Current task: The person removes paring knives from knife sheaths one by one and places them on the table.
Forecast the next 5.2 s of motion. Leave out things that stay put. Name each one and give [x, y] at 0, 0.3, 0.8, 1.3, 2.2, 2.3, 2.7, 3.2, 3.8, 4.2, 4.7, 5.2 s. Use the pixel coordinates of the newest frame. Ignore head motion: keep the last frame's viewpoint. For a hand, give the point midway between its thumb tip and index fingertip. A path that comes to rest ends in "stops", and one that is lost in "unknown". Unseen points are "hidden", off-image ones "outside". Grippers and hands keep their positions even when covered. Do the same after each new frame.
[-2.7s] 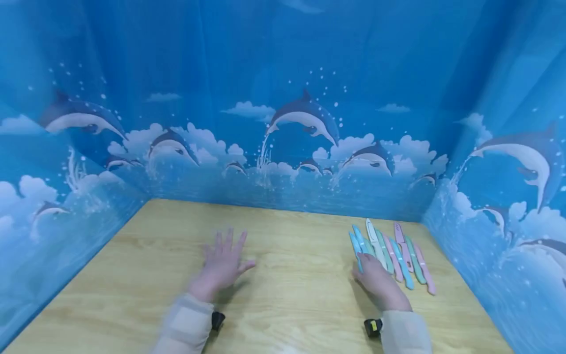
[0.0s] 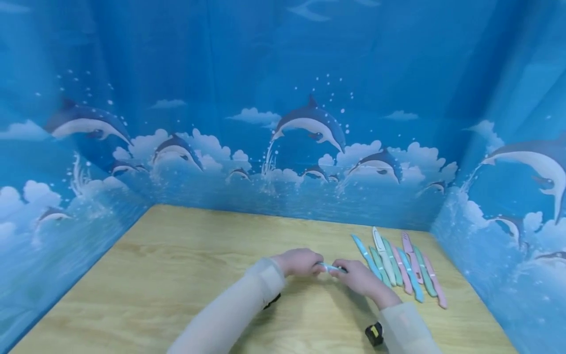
blue-handled paring knife: [337, 269] [328, 265] [307, 275] [308, 275] stops
blue knife sheath: [323, 265] [313, 261] [291, 270] [293, 272] stops
left hand: [321, 274] [313, 271] [293, 280] stops
right hand: [328, 274] [321, 271] [302, 279] [303, 280] [303, 280] [303, 280] [304, 282] [305, 281] [306, 281] [307, 281] stops

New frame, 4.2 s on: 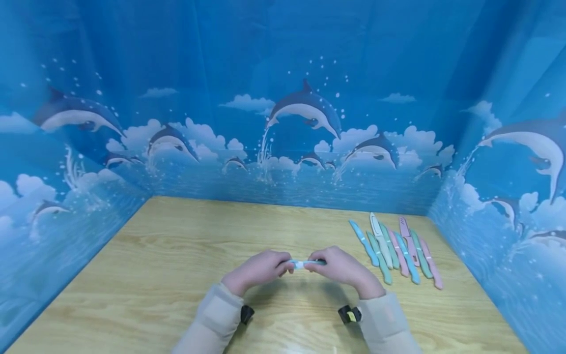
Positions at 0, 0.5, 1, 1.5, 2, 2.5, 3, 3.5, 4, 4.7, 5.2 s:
blue-handled paring knife: [306, 264] [308, 264] [308, 264] [310, 263] [310, 263] [312, 261] [314, 234] [249, 221] [218, 235] [214, 235] [211, 235]
blue knife sheath: [291, 263] [291, 263] [288, 262] [289, 262] [287, 262] [286, 260] [264, 247] [213, 220] [196, 221] [194, 233] [195, 233]
left hand: [292, 269] [292, 269] [290, 268] [289, 268] [288, 267] [287, 265] [262, 250] [216, 224] [195, 220] [190, 233] [190, 232]
right hand: [304, 268] [308, 269] [309, 268] [310, 268] [310, 267] [314, 265] [314, 237] [246, 224] [216, 237] [213, 239] [210, 238]

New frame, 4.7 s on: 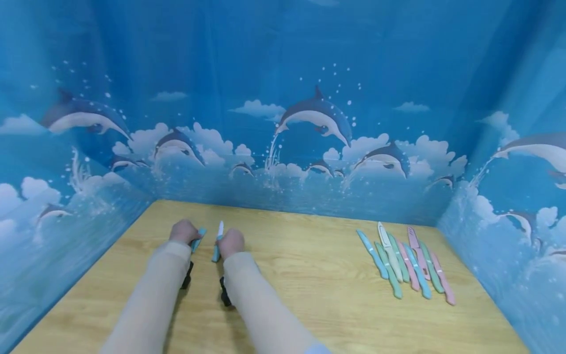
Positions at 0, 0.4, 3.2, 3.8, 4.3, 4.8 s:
blue-handled paring knife: [375, 256] [375, 256] [372, 250] [374, 266] [359, 254] [345, 243]
blue knife sheath: [363, 239] [363, 239] [364, 238] [357, 241] [344, 236] [331, 230]
right hand: [218, 245] [215, 244] [374, 259] [370, 261] unknown

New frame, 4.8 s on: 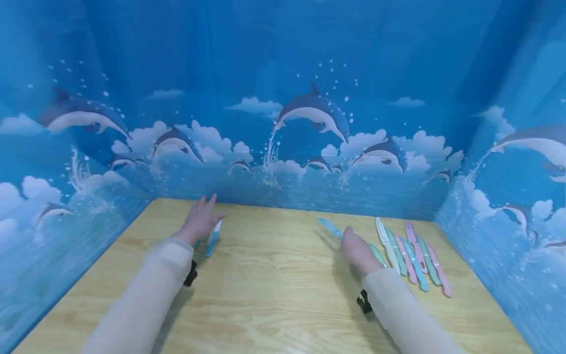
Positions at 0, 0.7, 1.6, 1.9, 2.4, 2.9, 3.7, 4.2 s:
blue-handled paring knife: [343, 238] [306, 248] [302, 259] stops
blue knife sheath: [329, 226] [286, 244] [289, 258] stops
right hand: [346, 235] [303, 250] [296, 262] stops

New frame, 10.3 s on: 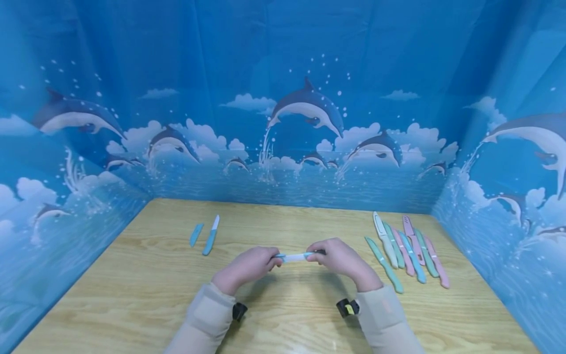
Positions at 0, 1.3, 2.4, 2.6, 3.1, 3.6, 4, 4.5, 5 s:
blue-handled paring knife: [306, 256] [282, 240] [242, 237] stops
blue knife sheath: [281, 258] [248, 232] [232, 230] [232, 229] hidden hidden hidden hidden hidden
left hand: [280, 264] [247, 237] [227, 229] [228, 229] [228, 227] [223, 224] stops
right hand: [305, 259] [280, 245] [240, 241] [241, 240] [241, 240] [238, 241] [237, 240] [267, 226] [333, 243]

